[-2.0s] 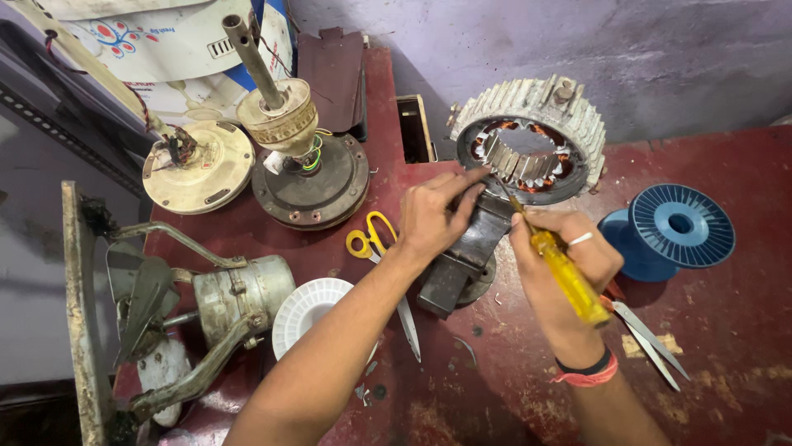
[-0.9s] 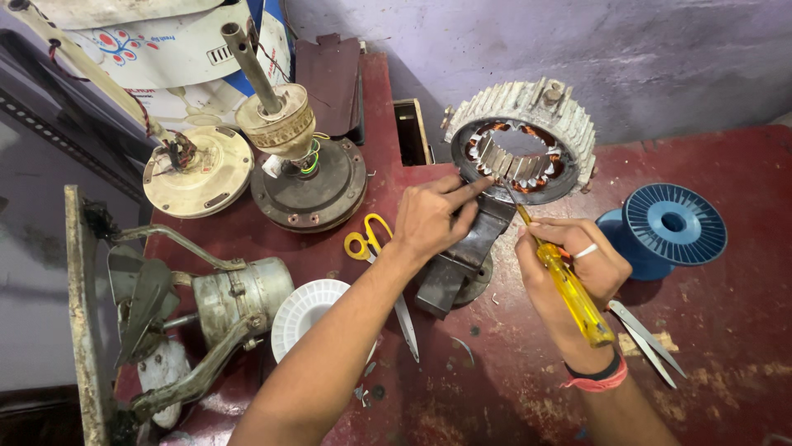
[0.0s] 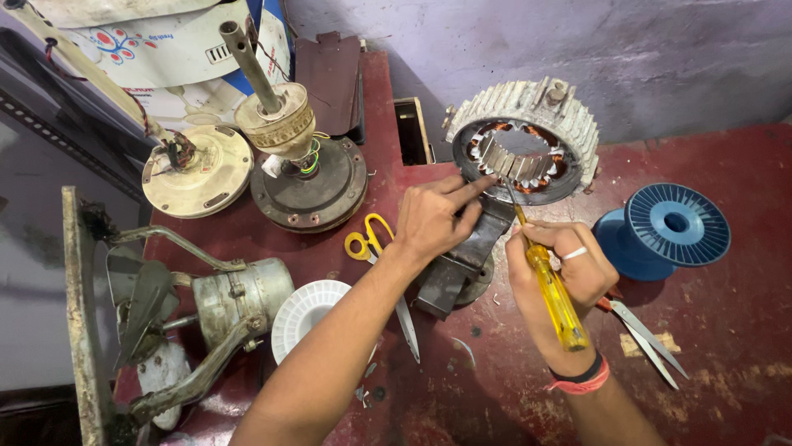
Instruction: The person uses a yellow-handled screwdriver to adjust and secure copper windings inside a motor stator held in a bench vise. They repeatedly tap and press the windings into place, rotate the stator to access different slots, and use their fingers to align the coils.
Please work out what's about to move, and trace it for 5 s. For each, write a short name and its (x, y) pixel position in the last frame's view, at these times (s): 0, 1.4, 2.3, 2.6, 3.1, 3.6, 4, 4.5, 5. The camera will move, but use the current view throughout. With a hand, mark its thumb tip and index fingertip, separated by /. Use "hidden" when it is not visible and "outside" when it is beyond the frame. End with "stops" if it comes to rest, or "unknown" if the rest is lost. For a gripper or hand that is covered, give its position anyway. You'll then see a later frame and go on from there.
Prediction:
yellow-handled screwdriver: (538, 259) (524, 269) (511, 270) (503, 264) (484, 243) (486, 231) (485, 257) (515, 277) (513, 273)
right hand: (521, 229)/(530, 226) (507, 233)/(515, 235) (500, 234)/(507, 242) (492, 228)/(499, 234) (484, 214)/(492, 216) (485, 210)/(493, 207) (482, 233)/(491, 229) (509, 242)/(515, 245) (502, 238)/(509, 244)

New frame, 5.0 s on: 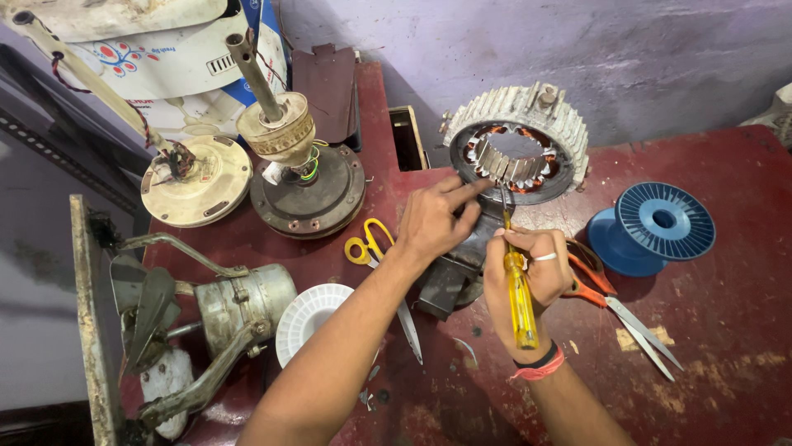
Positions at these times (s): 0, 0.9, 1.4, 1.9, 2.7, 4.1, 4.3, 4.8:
yellow-handled screwdriver: (515, 264) (488, 249) (483, 233) (483, 229) (517, 256) (534, 242) (531, 237) (551, 240)
right hand: (503, 231)/(510, 236) (485, 223)/(492, 221) (481, 210)/(489, 211) (480, 207)/(489, 209) (505, 227)/(510, 228) (510, 214)/(520, 218) (506, 212)/(517, 215) (525, 214)/(537, 215)

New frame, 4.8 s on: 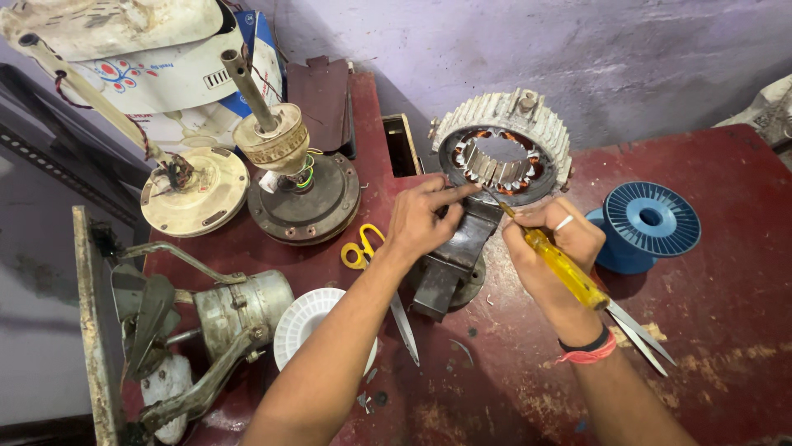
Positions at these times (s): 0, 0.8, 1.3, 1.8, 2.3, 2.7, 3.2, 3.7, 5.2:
yellow-handled screwdriver: (538, 242) (525, 245) (514, 224) (483, 252) (500, 252) (523, 248) (492, 247) (464, 243) (450, 244)
left hand: (455, 208)/(475, 186) (471, 184)/(435, 193) (471, 183)/(445, 185) (470, 181)/(457, 183) (473, 182)/(461, 189) (471, 182)/(463, 185) (468, 185)/(465, 185) (464, 189)/(466, 184) (461, 200)/(465, 189)
right hand: (513, 217)/(524, 217) (503, 221)/(513, 222) (489, 210)/(503, 206) (473, 237)/(480, 231) (485, 227)/(491, 226) (504, 222)/(513, 225) (477, 219)/(485, 221) (457, 212)/(466, 217) (442, 229)/(450, 213)

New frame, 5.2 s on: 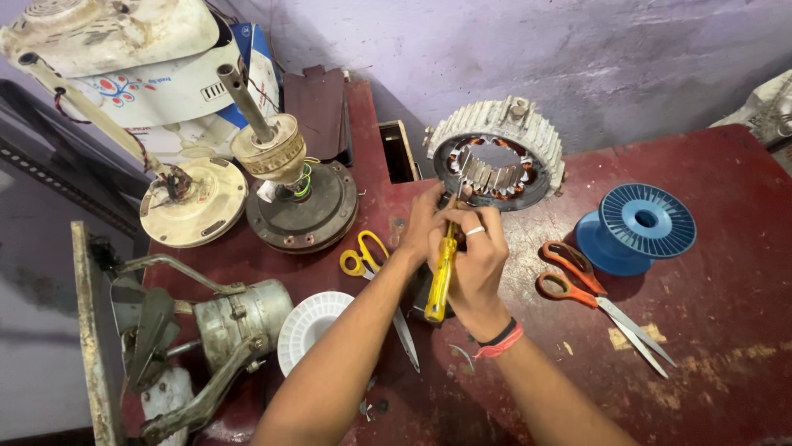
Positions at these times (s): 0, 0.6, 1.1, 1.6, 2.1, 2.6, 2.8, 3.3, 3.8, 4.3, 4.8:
yellow-handled screwdriver: (448, 247) (469, 248) (467, 246) (469, 238) (452, 233) (455, 239) (526, 322) (513, 372) (495, 384) stops
left hand: (458, 203)/(463, 192) (465, 189)/(462, 191) (463, 191)/(462, 194) (460, 191)/(462, 193) (457, 203)/(459, 194) (458, 195)/(459, 191) (464, 188)/(461, 189) (466, 189)/(463, 190) (474, 190)/(456, 189) stops
right hand: (440, 232)/(447, 216) (458, 224)/(463, 216) (458, 218)/(464, 216) (457, 213)/(464, 211) (446, 212)/(455, 205) (444, 219)/(448, 211) (505, 291)/(503, 287) (501, 374)/(513, 358) (559, 246)/(554, 247) (587, 141)/(508, 134) (584, 176)/(508, 147)

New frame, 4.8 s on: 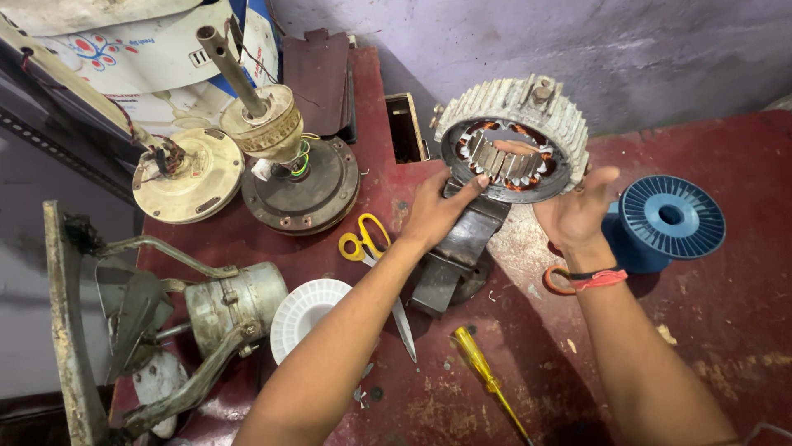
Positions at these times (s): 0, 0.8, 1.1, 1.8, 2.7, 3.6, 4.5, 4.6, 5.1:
yellow-handled screwdriver: (491, 384) (491, 384) (491, 384) (491, 384) (491, 384) (491, 384) (518, 376) (553, 310) (577, 157)
left hand: (484, 181)/(472, 180) (476, 175)/(468, 177) (476, 174)/(468, 171) (476, 175)/(465, 173) (478, 191)/(486, 174) (477, 188)/(473, 183) (461, 182)/(447, 173) (473, 194)/(470, 180) (474, 187)/(466, 178)
right hand: (613, 174)/(525, 133) (488, 181)/(514, 146) (488, 190)/(503, 151) (484, 181)/(504, 154) (484, 193)/(496, 157) (487, 194)/(506, 147) (508, 378)/(512, 379) (542, 324)/(547, 323) (548, 154)/(591, 142)

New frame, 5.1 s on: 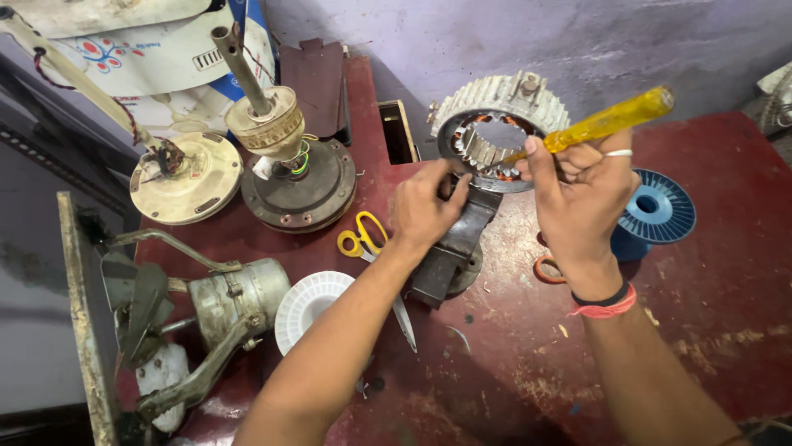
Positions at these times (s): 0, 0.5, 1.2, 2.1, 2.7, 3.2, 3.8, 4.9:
yellow-handled screwdriver: (559, 140) (540, 135) (541, 130) (553, 166) (536, 183) (565, 174) (529, 134) (485, 114)
left hand: (467, 177)/(459, 169) (466, 183)/(477, 165) (466, 182)/(471, 172) (475, 171)/(448, 176) (464, 184)/(473, 160) (458, 180)/(463, 161) (461, 184)/(469, 168) (460, 184)/(468, 168)
right hand: (534, 139)/(571, 127) (515, 134)/(550, 142) (517, 127)/(554, 145) (531, 161)/(568, 161) (515, 181)/(539, 168) (540, 172)/(565, 167) (507, 140)/(539, 144) (477, 129)/(503, 118)

